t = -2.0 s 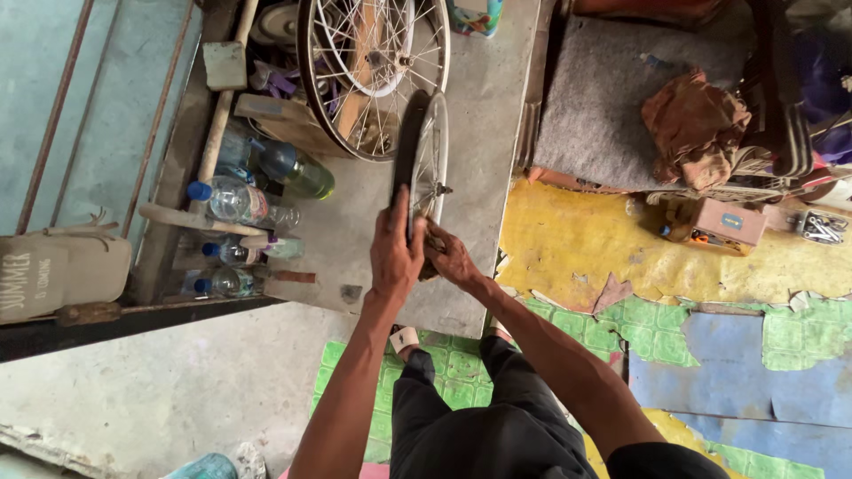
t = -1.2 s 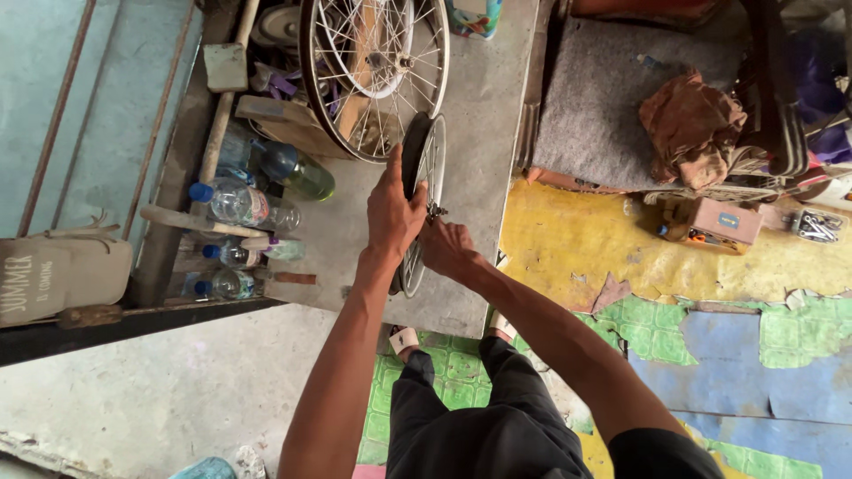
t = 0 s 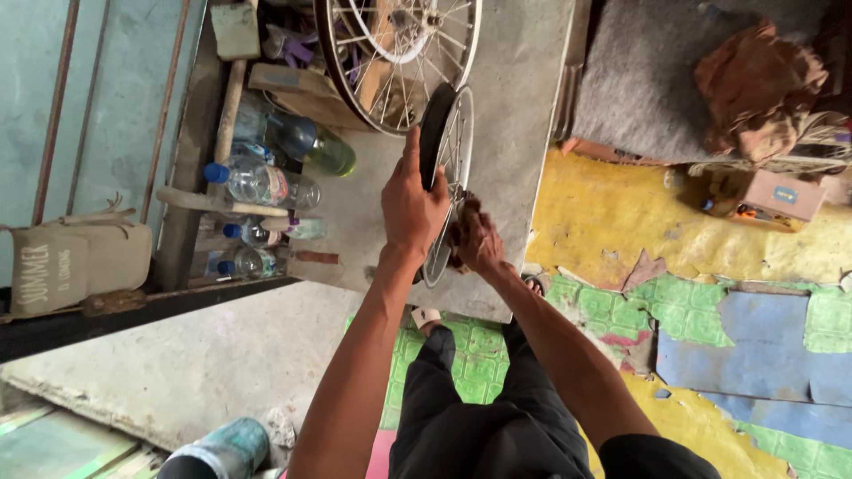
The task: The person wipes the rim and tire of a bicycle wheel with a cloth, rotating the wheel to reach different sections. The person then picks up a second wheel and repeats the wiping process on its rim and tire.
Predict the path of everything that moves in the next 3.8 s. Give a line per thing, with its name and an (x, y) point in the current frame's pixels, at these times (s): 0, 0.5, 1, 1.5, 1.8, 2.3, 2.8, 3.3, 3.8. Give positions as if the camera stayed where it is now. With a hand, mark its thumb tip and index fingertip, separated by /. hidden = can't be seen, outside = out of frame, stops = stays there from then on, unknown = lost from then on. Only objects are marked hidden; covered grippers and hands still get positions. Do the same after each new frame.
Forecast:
small spoked bicycle wheel: (443, 186) (440, 189) (428, 181) (432, 177) (429, 175) (431, 171) (431, 173) (417, 175) (426, 177)
small brown wiping cloth: (462, 229) (435, 281) (409, 300) (458, 243) (458, 223) (440, 259) (451, 269) (426, 265) (461, 254)
left hand: (437, 170)/(410, 124) (433, 169)/(405, 122) (421, 161)/(390, 115) (423, 159)/(389, 111) (416, 158)/(380, 111) (427, 153)/(394, 104) (425, 151)/(392, 100) (430, 157)/(386, 107) (421, 162)/(387, 115)
right hand: (448, 230)/(462, 202) (429, 290)/(429, 267) (418, 297)/(423, 292) (459, 235)/(458, 206) (447, 234)/(446, 195) (433, 266)/(423, 256) (472, 237)/(456, 229) (423, 239)/(424, 236) (478, 224)/(477, 209)

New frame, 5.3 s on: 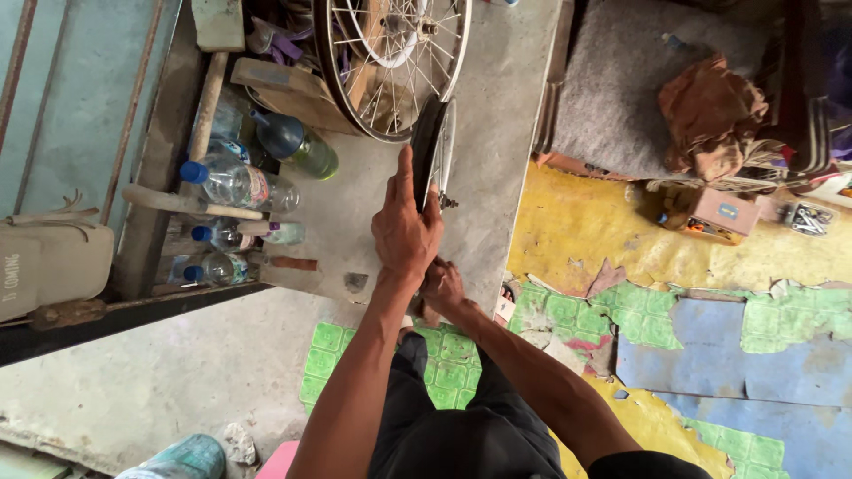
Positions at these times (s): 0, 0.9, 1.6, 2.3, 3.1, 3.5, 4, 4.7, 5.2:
small spoked bicycle wheel: (429, 196) (425, 204) (425, 206) (424, 200) (414, 198) (423, 205) (420, 210) (418, 211) (426, 229)
small brown wiping cloth: (427, 295) (420, 299) (416, 300) (455, 198) (436, 232) (418, 283) (397, 317) (427, 270) (412, 312)
left hand: (433, 187)/(402, 143) (424, 191)/(393, 148) (420, 201)/(403, 152) (422, 181)/(393, 137) (404, 178)/(374, 136) (419, 183)/(389, 141) (412, 188)/(384, 147) (406, 185)/(376, 147) (422, 211)/(395, 163)
right hand: (417, 274)/(414, 262) (431, 280)/(419, 287) (416, 255)/(414, 267) (464, 166)/(462, 141) (431, 241)/(427, 233) (415, 292)/(415, 283) (405, 308)/(400, 302) (421, 242)/(422, 245) (415, 275)/(410, 281)

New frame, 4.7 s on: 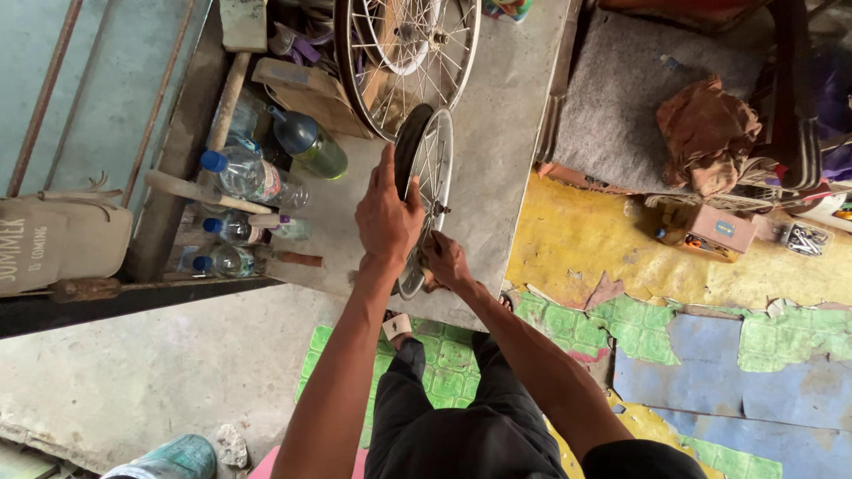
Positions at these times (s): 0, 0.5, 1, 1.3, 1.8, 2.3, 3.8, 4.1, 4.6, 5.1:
small spoked bicycle wheel: (423, 201) (431, 218) (434, 209) (431, 202) (427, 202) (426, 209) (420, 226) (424, 223) (453, 218) (445, 217)
small brown wiping cloth: (430, 263) (415, 302) (470, 171) (457, 155) (462, 197) (459, 245) (456, 272) (455, 272) (495, 270) (531, 200)
left hand: (413, 177)/(387, 141) (427, 201)/(404, 156) (429, 184)/(406, 140) (429, 184)/(408, 134) (420, 185)/(398, 140) (412, 182)/(387, 143) (411, 198)/(376, 166) (434, 186)/(382, 151) (484, 201)/(448, 157) (473, 204)/(445, 179)
right hand: (424, 237)/(426, 241) (418, 268)/(413, 273) (479, 179)/(476, 157) (464, 165)/(455, 135) (440, 215)/(441, 196) (430, 260)/(428, 246) (451, 267)/(448, 265) (439, 288)/(449, 266) (481, 290)/(494, 271) (514, 202)/(522, 176)

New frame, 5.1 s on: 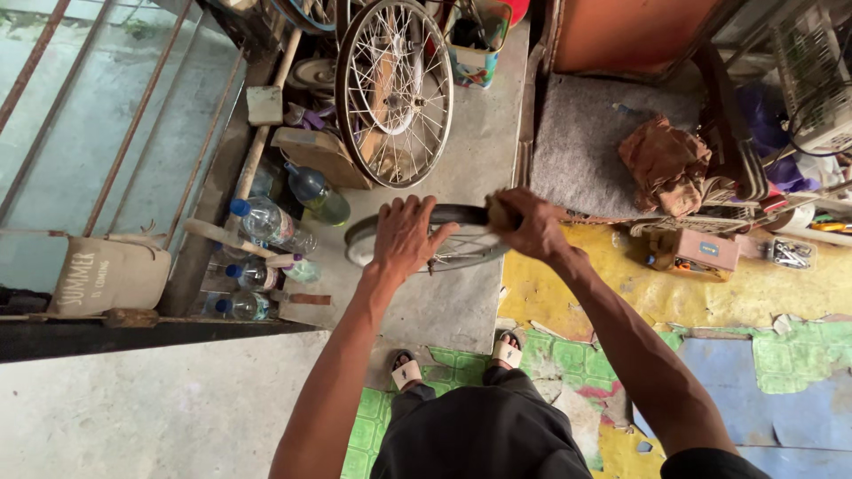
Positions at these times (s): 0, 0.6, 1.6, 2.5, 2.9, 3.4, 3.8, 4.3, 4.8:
small spoked bicycle wheel: (431, 238) (427, 231) (429, 230) (423, 227) (416, 228) stops
small brown wiping cloth: (501, 214) (441, 231) (448, 232) (419, 267) (446, 266) (411, 296) (435, 269) (421, 298) (432, 264)
left hand: (454, 226)/(430, 209) (432, 199)/(403, 207) (436, 202)/(408, 215) (423, 198)/(400, 215) (416, 195)/(394, 212) (416, 195)/(394, 212) (421, 197)/(398, 214) (411, 195)/(391, 214) (410, 192)/(390, 213)
right hand: (487, 218)/(490, 195) (447, 216)/(452, 198) (441, 204)/(444, 211) (412, 255)/(409, 251) (451, 257)/(445, 249) (415, 297)/(412, 296) (434, 270)/(438, 253) (423, 313)/(411, 300) (431, 259)/(432, 246)

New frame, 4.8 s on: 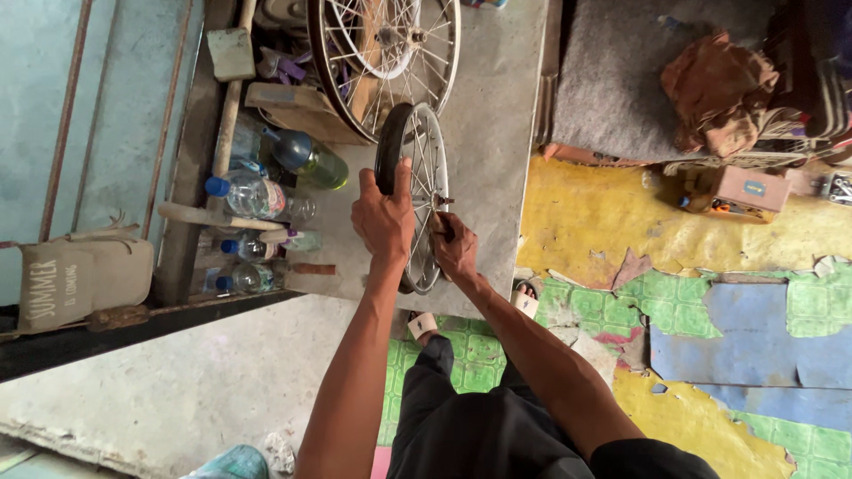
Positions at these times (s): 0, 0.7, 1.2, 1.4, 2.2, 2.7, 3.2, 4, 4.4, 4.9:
small spoked bicycle wheel: (414, 197) (408, 195) (413, 195) (419, 194) (430, 193) (431, 192) (435, 195) (431, 195) (422, 194) (422, 192)
small brown wiping cloth: (439, 233) (444, 228) (450, 237) (452, 227) (457, 208) (455, 200) (466, 156) (451, 163) (470, 226) (454, 227)
left hand: (407, 161)/(385, 186) (396, 163)/(380, 188) (403, 171)/(383, 197) (412, 177)/(388, 199) (431, 175)/(403, 190) (435, 169)/(406, 185) (444, 172)/(416, 191) (433, 165)/(405, 181) (418, 161)/(392, 184) (419, 167)/(394, 188)
right hand: (438, 227)/(439, 212) (437, 221)/(440, 204) (443, 217)/(440, 210) (454, 191)/(457, 182) (469, 172)/(462, 167) (452, 193)/(449, 198) (467, 138)/(462, 122) (443, 176)/(440, 166) (490, 201)/(489, 198) (447, 223)/(441, 202)

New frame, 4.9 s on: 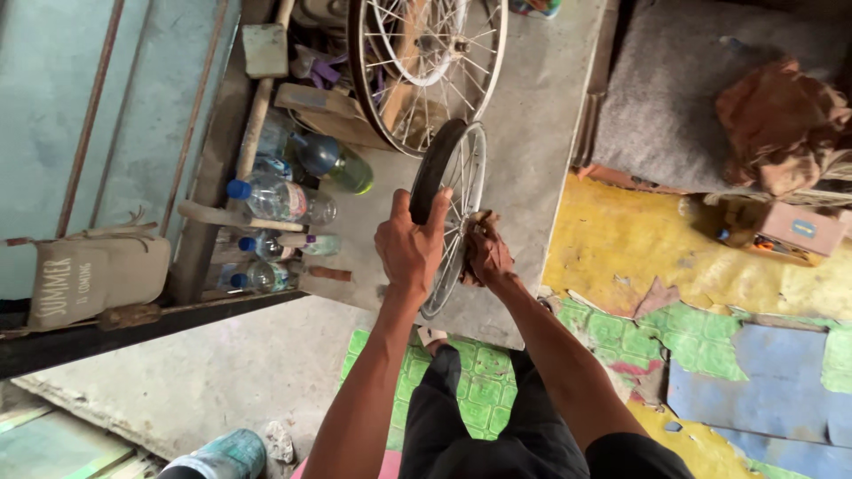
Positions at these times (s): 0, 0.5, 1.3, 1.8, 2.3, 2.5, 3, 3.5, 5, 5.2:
small spoked bicycle wheel: (449, 218) (453, 219) (455, 223) (445, 238) (466, 214) (460, 214) (464, 217) (464, 220) (464, 237) (456, 217)
small brown wiping cloth: (477, 246) (469, 269) (459, 299) (457, 296) (477, 279) (467, 288) (464, 295) (459, 295) hidden (476, 284)
left hand: (448, 192)/(419, 210) (455, 193)/(425, 209) (463, 211)/(430, 227) (448, 244)/(420, 258) (467, 256)/(425, 235) (470, 194)/(437, 184) (473, 199)/(441, 192) (473, 207)/(440, 195) (473, 250)/(442, 234) (462, 268)/(429, 253)
right hand: (470, 241)/(466, 219) (464, 262)/(459, 245) (450, 292)/(445, 287) (442, 292)/(444, 283) (467, 240)/(462, 239) (462, 248)/(463, 239) (453, 261)/(455, 243) (453, 285)/(446, 274) (447, 281)/(453, 284) (454, 257)/(459, 245)

